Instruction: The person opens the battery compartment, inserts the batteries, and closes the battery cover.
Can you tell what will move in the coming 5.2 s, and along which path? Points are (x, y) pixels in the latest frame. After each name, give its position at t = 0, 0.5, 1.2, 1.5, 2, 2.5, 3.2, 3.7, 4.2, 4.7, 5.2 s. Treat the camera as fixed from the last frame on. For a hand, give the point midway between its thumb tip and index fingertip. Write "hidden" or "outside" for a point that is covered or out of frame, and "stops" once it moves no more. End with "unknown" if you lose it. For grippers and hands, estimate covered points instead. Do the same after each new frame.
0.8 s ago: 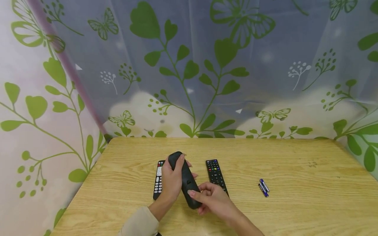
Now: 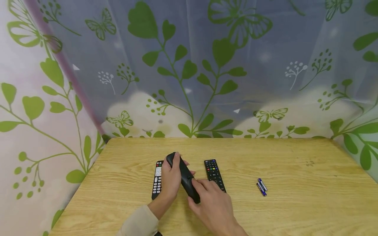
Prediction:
left hand: (180, 152) (178, 151) (181, 157) (180, 159) (180, 165) (180, 168) (181, 169) (180, 169) (180, 169) (179, 172) (182, 168)
right hand: (190, 185) (190, 181) (190, 176) (190, 177) (190, 178) (190, 179) (188, 180) (187, 180) (186, 180) (187, 181) (189, 181)

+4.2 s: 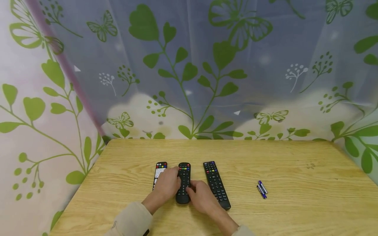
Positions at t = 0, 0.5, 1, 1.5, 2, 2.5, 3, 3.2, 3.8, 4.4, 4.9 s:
left hand: (180, 171) (179, 174) (182, 169) (189, 165) (199, 167) (206, 167) (211, 169) (214, 170) stops
right hand: (186, 182) (187, 183) (189, 183) (207, 171) (222, 171) (226, 174) (226, 177) (226, 178) (225, 180) stops

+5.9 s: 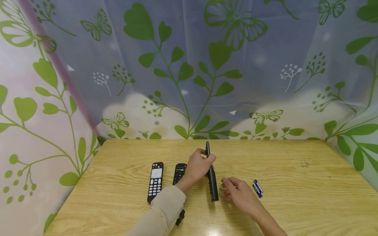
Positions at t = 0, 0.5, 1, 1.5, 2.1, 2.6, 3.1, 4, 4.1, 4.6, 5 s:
black battery cover: hidden hidden hidden hidden hidden hidden hidden (212, 190) (214, 190) (221, 184) (251, 176)
right hand: (220, 175) (217, 173) (210, 176) (207, 179) (208, 181) (207, 181) (208, 182) (210, 182) (210, 182) (218, 176) (245, 166)

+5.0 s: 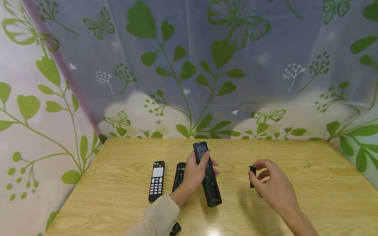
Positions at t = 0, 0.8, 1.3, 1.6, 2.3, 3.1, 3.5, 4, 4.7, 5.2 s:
black battery cover: (253, 176) (287, 181) (285, 183) (285, 181) (288, 185) stops
blue and silver battery: (258, 190) (258, 190) (258, 190) (258, 190) (256, 188) (258, 187) (250, 184) (242, 185) (224, 193) (218, 195)
right hand: (246, 166) (279, 171) (277, 176) (274, 175) (253, 187) (254, 189) (248, 186) (239, 187) (222, 194) (217, 194)

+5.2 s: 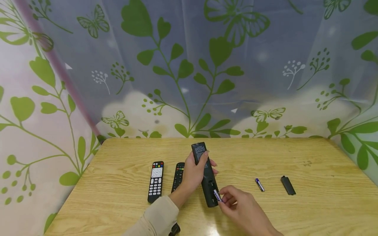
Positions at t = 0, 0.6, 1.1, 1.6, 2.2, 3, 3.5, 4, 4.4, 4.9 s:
right hand: (216, 195) (213, 192) (211, 190) (210, 193) (213, 195) (213, 194) (212, 192) (213, 192) (215, 190) (246, 174)

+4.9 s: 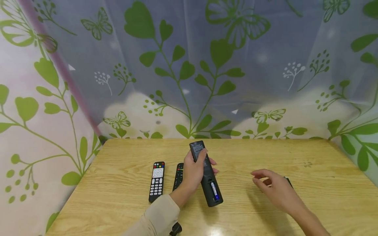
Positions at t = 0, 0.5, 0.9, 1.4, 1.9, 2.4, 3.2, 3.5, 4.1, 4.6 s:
blue and silver battery: (214, 191) (216, 192) (216, 192) (216, 192) (217, 193) (218, 194) (218, 197) (217, 198) (217, 198) (219, 201)
blue and silver battery: (259, 184) (259, 184) (260, 183) (251, 180) (240, 182) (234, 182) (217, 189) (215, 191) (214, 195) (215, 199)
right hand: (247, 175) (254, 182) (256, 183) (246, 179) (237, 182) (228, 179) (214, 186) (212, 187) stops

